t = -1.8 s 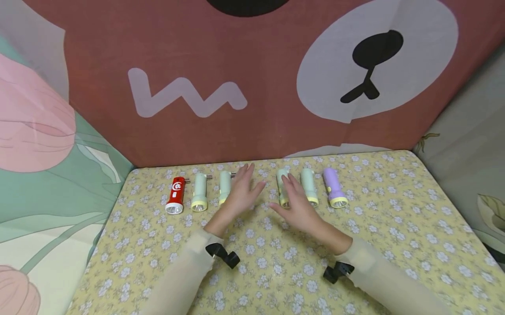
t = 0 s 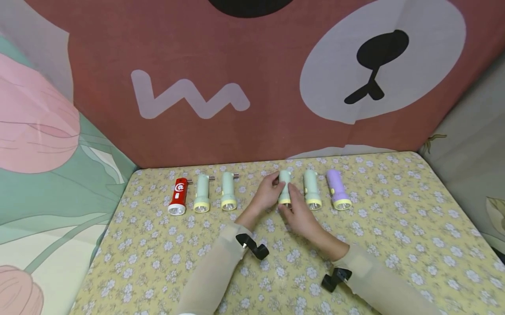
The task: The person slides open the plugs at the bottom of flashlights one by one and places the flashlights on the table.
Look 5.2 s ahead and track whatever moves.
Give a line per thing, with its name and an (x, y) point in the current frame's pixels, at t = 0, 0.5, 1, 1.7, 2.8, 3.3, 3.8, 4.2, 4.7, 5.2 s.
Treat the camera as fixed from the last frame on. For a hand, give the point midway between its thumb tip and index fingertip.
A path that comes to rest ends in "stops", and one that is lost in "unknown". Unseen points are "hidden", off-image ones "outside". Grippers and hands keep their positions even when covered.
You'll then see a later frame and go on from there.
left hand: (285, 176) (284, 176) (282, 177) (280, 173) (275, 170) (274, 170) (274, 170) (276, 171) (278, 172) (280, 174)

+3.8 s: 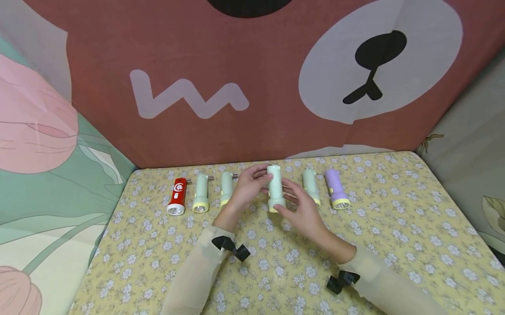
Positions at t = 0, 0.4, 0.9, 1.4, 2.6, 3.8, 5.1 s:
left hand: (273, 169) (275, 170) (277, 172) (279, 174) (275, 174) (275, 180) (279, 181)

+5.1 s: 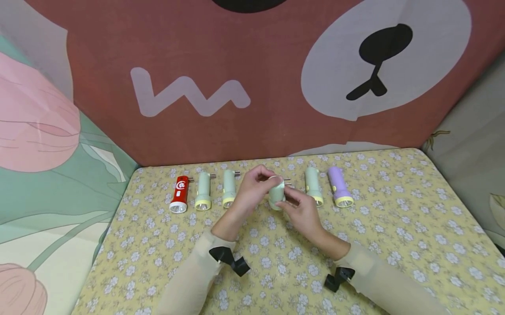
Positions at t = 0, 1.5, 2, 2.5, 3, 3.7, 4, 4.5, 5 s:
mint green flashlight: (277, 192) (280, 185) (280, 184) (278, 183) (275, 179) (275, 175) (275, 173) (269, 175) (263, 182)
left hand: (281, 179) (280, 171) (279, 172) (279, 169) (272, 161) (270, 160) (271, 163) (266, 166) (260, 173)
right hand: (279, 195) (280, 188) (281, 187) (280, 187) (281, 190) (282, 188) (282, 186) (275, 185) (269, 191)

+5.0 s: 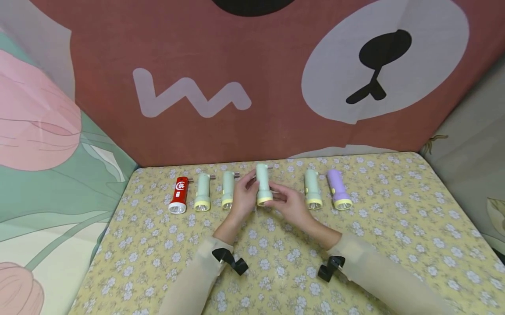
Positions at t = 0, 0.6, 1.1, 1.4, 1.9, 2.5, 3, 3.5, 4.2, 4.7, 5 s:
left hand: (260, 175) (256, 177) (255, 178) (255, 178) (255, 177) (255, 177) (254, 177) (254, 172) (270, 169) (284, 169) (295, 169)
right hand: (268, 193) (264, 193) (264, 193) (264, 194) (263, 194) (264, 194) (264, 193) (265, 191) (286, 193) (305, 193) (311, 194)

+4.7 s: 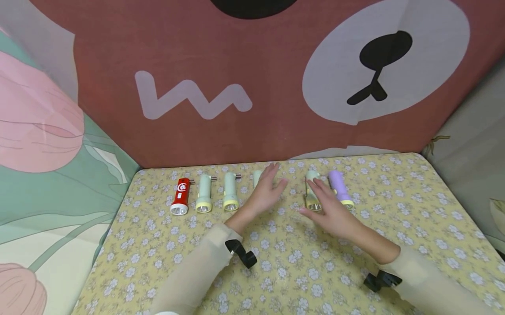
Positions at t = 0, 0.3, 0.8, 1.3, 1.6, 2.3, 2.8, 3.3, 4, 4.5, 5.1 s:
mint green flashlight: (312, 189) (312, 189) (312, 189) (313, 189) (314, 189) (314, 189) (313, 191) (313, 189) (313, 186) (308, 185) (301, 187)
left hand: (285, 170) (297, 170) (304, 167) (311, 169) (315, 172) (315, 176) (315, 177) (315, 175) (313, 171) (308, 169) (298, 166)
right hand: (306, 194) (313, 196) (314, 195) (312, 195) (316, 194) (318, 194) (317, 196) (317, 195) (316, 193) (312, 193) (306, 197)

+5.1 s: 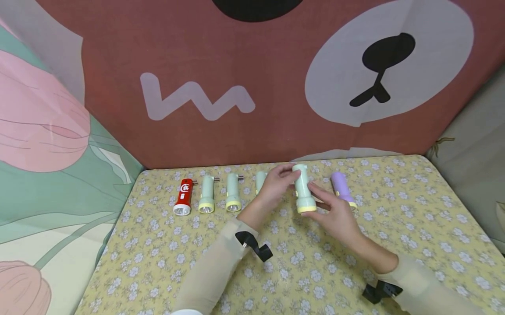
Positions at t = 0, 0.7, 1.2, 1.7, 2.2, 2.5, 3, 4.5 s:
left hand: (301, 167) (298, 167) (300, 166) (303, 168) (303, 169) (304, 172) (306, 176) (306, 177)

